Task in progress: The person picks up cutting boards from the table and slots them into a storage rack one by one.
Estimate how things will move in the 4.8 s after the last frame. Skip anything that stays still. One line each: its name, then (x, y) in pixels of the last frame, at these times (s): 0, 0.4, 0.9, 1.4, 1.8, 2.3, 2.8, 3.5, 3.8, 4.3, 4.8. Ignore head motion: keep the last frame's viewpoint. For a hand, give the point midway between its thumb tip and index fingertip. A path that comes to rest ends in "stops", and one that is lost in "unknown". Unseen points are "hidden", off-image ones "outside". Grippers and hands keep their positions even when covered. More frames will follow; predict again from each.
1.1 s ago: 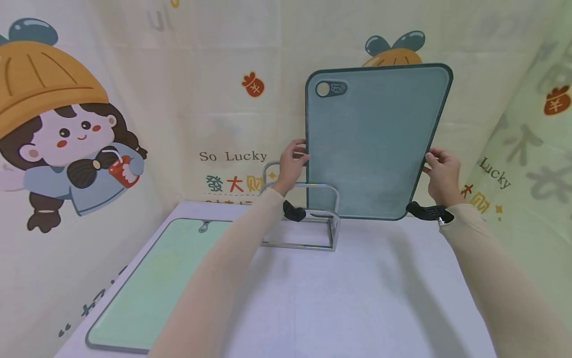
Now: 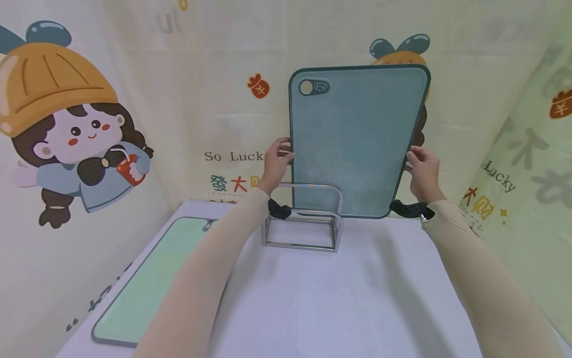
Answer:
blue cutting board: (354, 143) (347, 142) (339, 139) (328, 139) (322, 139) (315, 141) (311, 143) (306, 144) (307, 146) stops
left hand: (293, 144) (287, 143) (279, 141) (271, 140) (265, 142) (259, 143) (255, 142) (250, 144) stops
right hand: (410, 148) (402, 147) (395, 144) (384, 145) (378, 146) (370, 148) (367, 149) (362, 151) (361, 153) stops

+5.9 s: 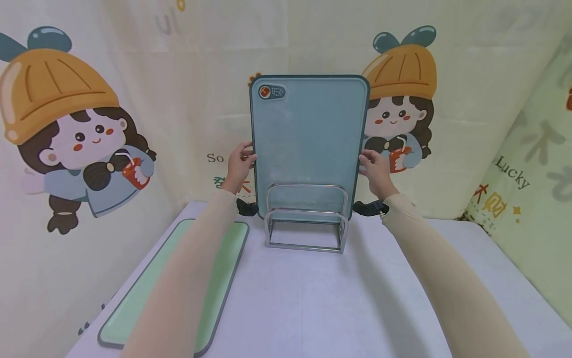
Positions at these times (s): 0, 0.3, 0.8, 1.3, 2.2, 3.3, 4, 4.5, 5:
left hand: (254, 147) (254, 147) (254, 147) (254, 146) (245, 152) (229, 177) (226, 196) (217, 210) (203, 220)
right hand: (362, 152) (361, 152) (360, 152) (361, 151) (377, 147) (348, 173) (317, 196) (296, 215) (278, 230)

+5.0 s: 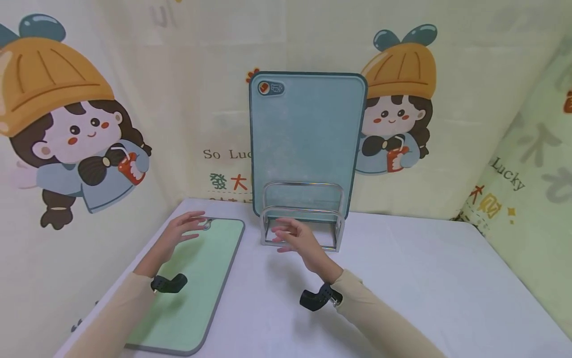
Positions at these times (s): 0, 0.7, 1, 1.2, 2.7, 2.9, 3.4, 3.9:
green cutting board: (189, 278) (189, 278) (189, 278) (189, 278) (189, 278) (189, 278) (189, 278) (195, 266)
left hand: (198, 218) (177, 229) (169, 229) (164, 231) (144, 245) (144, 246) stops
right hand: (275, 228) (259, 241) (256, 248) (252, 251) (237, 260) (236, 260) (235, 260) (230, 261)

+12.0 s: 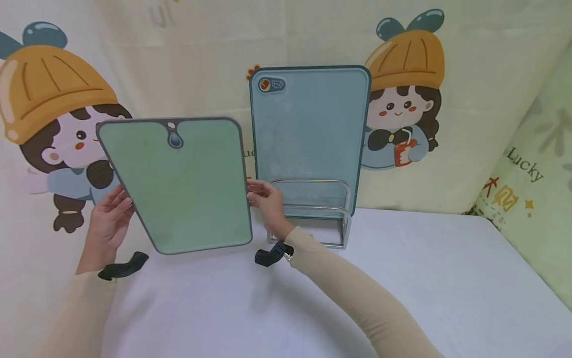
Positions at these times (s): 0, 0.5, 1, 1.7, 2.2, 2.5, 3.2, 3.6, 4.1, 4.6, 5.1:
green cutting board: (186, 185) (191, 178) (199, 171) (202, 167) (207, 165) (212, 167) (223, 167) (229, 167) (238, 166) (246, 165) (256, 164)
right hand: (245, 188) (250, 181) (257, 176) (260, 173) (265, 172) (268, 171) (279, 172) (284, 172) (292, 171) (301, 171) (309, 171)

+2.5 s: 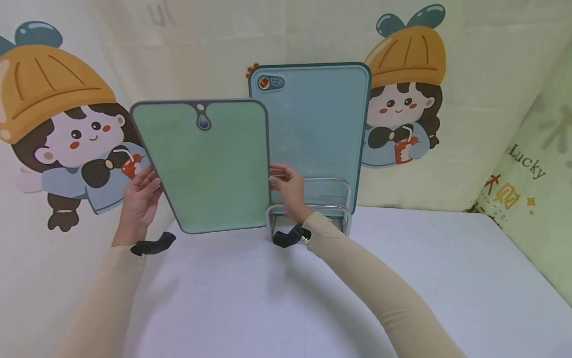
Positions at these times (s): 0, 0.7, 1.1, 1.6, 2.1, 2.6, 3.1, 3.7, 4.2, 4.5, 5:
green cutting board: (210, 166) (222, 167) (228, 166) (237, 165) (246, 164) (255, 163) (261, 164) (270, 164) (277, 164) (282, 164) (290, 165)
right hand: (268, 171) (278, 171) (284, 171) (292, 170) (301, 170) (309, 170) (315, 171) (324, 171) (330, 172) (335, 172) (342, 173)

